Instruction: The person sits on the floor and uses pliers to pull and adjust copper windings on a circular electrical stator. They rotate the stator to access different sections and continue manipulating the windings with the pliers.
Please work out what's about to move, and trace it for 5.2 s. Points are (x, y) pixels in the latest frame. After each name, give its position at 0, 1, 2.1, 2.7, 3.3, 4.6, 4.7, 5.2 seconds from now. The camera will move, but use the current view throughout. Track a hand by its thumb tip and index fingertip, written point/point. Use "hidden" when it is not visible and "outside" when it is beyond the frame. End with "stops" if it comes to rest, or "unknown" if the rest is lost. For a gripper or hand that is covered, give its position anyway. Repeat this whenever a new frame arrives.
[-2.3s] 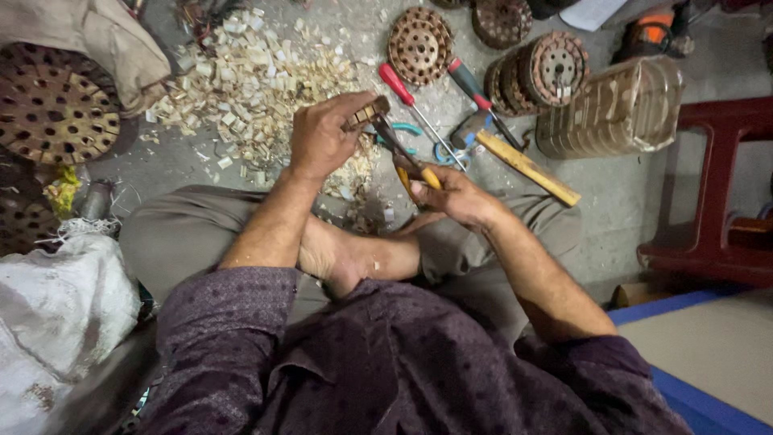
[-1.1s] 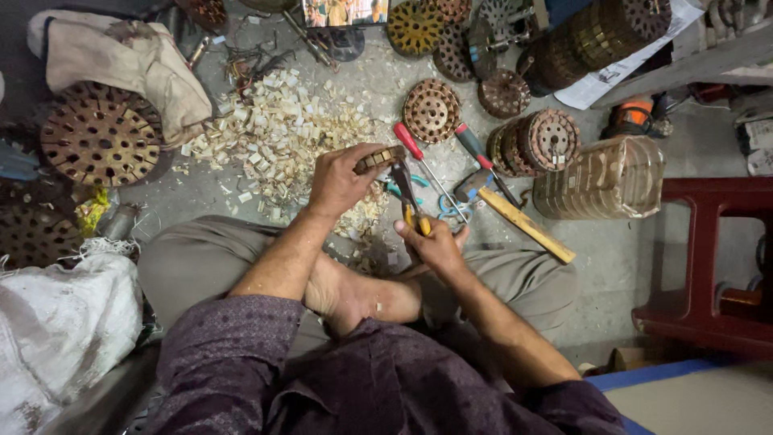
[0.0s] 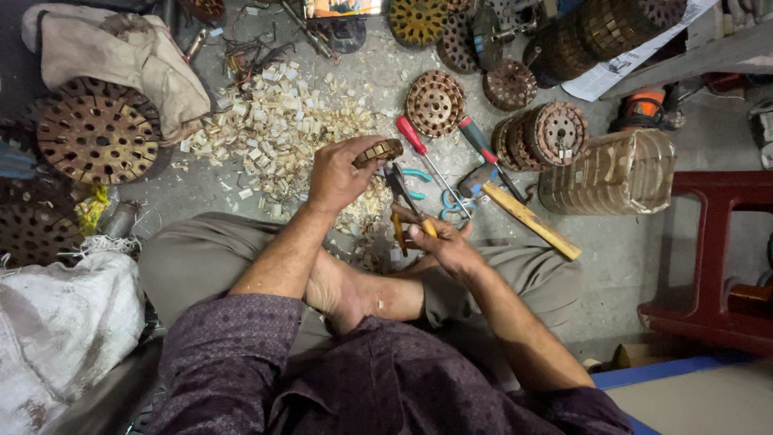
yellow-handled pliers: (405, 204) (409, 195) (408, 188) (405, 196) (408, 197) (411, 192) (410, 195) (416, 193)
left hand: (386, 163)/(385, 138) (382, 162)/(393, 136) (385, 160)/(382, 136) (382, 160)/(387, 139) (382, 163)/(391, 138) (386, 164)/(395, 143) (387, 162)/(393, 141) (400, 163)/(400, 133)
right hand: (414, 233)/(401, 217) (409, 226)/(404, 208) (407, 226)/(413, 214) (417, 228)/(409, 219) (409, 218)/(401, 210) (413, 218)/(417, 198) (409, 214)/(417, 207) (408, 213)/(411, 228)

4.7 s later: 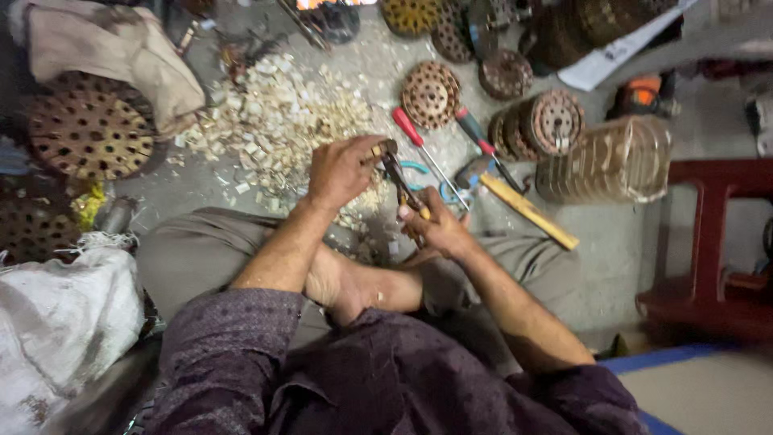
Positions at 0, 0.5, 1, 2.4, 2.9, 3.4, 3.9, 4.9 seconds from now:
right hand: (403, 212)/(412, 204) (403, 210)/(406, 226) (409, 212)/(413, 204) (404, 208)/(407, 220) (405, 218)/(404, 212) (408, 207)/(409, 222) (416, 215)/(403, 196) (406, 206)/(419, 217)

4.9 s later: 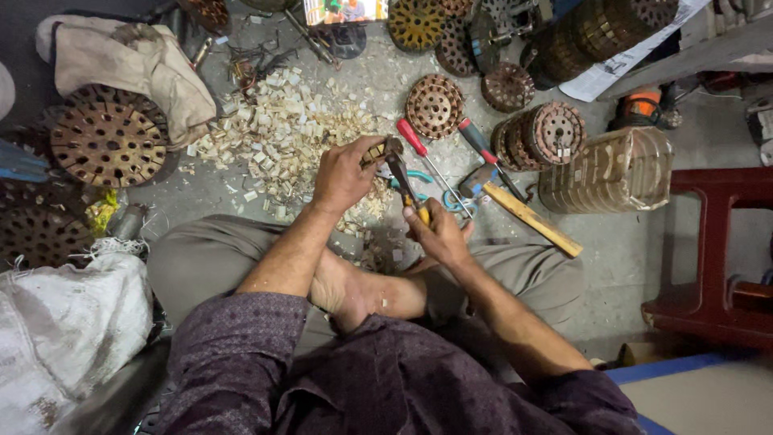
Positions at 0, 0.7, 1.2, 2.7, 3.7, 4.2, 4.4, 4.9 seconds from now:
left hand: (382, 163)/(382, 137) (381, 162)/(382, 137) (366, 163)/(382, 140) (386, 164)/(388, 136) stops
right hand: (408, 212)/(421, 223) (407, 233)/(402, 227) (409, 219)/(400, 200) (410, 212)/(402, 227) (408, 213)/(407, 225) (410, 217)/(418, 212) (413, 218)/(416, 206) (420, 214)/(406, 216)

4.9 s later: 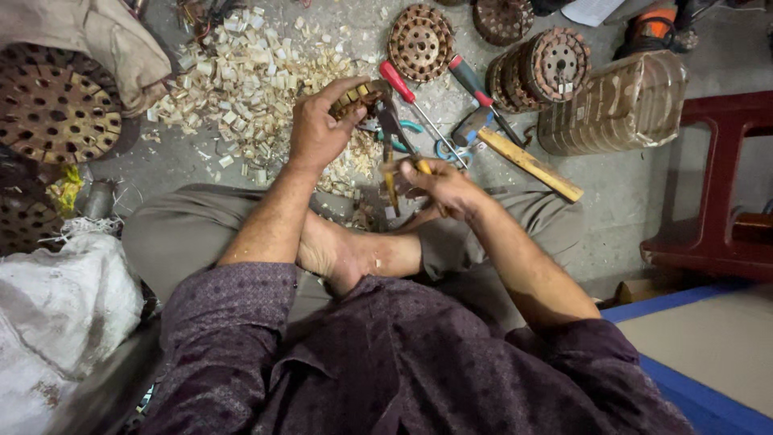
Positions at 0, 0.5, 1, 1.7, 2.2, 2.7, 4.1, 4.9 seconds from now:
left hand: (367, 113)/(365, 77) (370, 118)/(374, 86) (366, 116)/(377, 84) (365, 109)/(363, 74) (370, 112)/(367, 81) (370, 111)/(367, 80) (355, 123)/(366, 86) (359, 114)/(362, 80)
right hand: (408, 170)/(394, 173) (403, 175)/(392, 161) (405, 165)/(398, 185) (412, 173)/(410, 169) (406, 164)/(411, 181) (404, 180)/(394, 160) (387, 172)/(397, 186) (406, 176)/(396, 167)

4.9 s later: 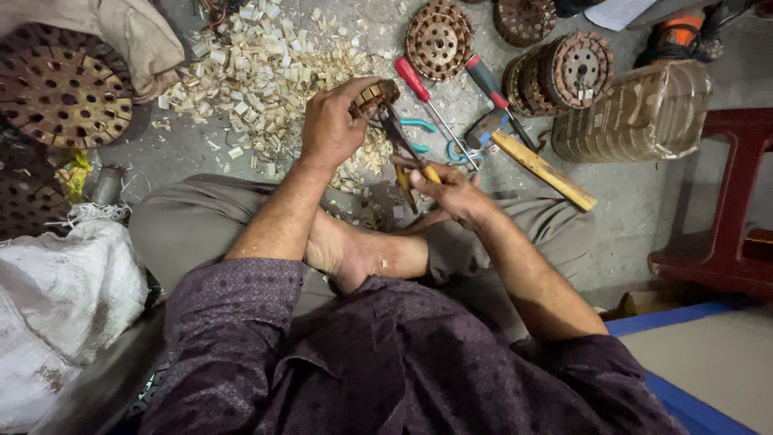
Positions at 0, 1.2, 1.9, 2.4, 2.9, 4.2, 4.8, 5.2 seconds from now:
round slotted metal stator: (373, 98) (376, 104) (333, 74) (332, 64) (336, 63) (360, 79) (376, 89) (367, 90)
yellow-handled pliers: (403, 151) (401, 151) (379, 194) stops
teal-handled needle-nose pliers: (407, 130) (407, 130) (407, 130) (408, 143) (399, 147) (383, 156) (393, 167) (377, 171)
left hand: (372, 112)/(377, 78) (360, 121)/(376, 85) (325, 75)/(314, 57) (323, 72)/(311, 51) (336, 74)/(323, 50) (355, 88)/(345, 65) (364, 90)/(363, 72) (373, 94)/(346, 69)
right hand: (416, 178)/(405, 167) (401, 178)/(401, 190) (412, 171)/(422, 151) (405, 153)/(420, 165) (398, 157)/(402, 166) (406, 145)/(408, 188) (417, 158)/(416, 205) (387, 163)/(390, 195)

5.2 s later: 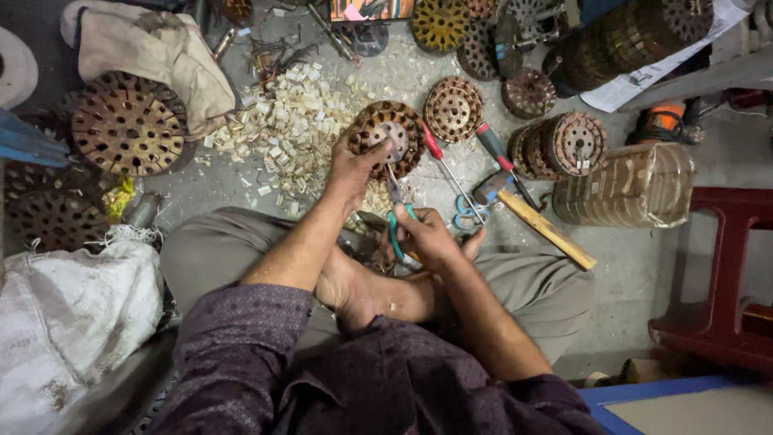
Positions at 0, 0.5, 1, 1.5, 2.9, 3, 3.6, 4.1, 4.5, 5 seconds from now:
round slotted metal stator: (386, 140) (371, 124) (373, 129) (376, 132) (398, 147) (403, 148) (395, 136) (385, 127) (383, 130) (397, 142)
teal-handled needle-nose pliers: (397, 208) (417, 205) (425, 201) (422, 197) (409, 213) (411, 220) (403, 207) (414, 218) (429, 204) (424, 209)
left hand: (392, 143)/(369, 121) (372, 128)/(356, 111) (373, 132)/(351, 117) (376, 137)/(353, 119) (393, 151)/(389, 130) (396, 150)/(388, 125) (396, 150)/(378, 119) (384, 138)/(352, 122) (384, 138)/(361, 118) (395, 154)/(363, 126)
right hand: (400, 204)/(401, 234) (412, 220)/(416, 218) (417, 215)/(426, 222) (415, 210)/(422, 218) (424, 215)/(423, 252) (424, 219)/(421, 260) (415, 205)/(398, 229) (413, 231)/(406, 241) (422, 216)/(429, 224) (424, 210)/(426, 238)

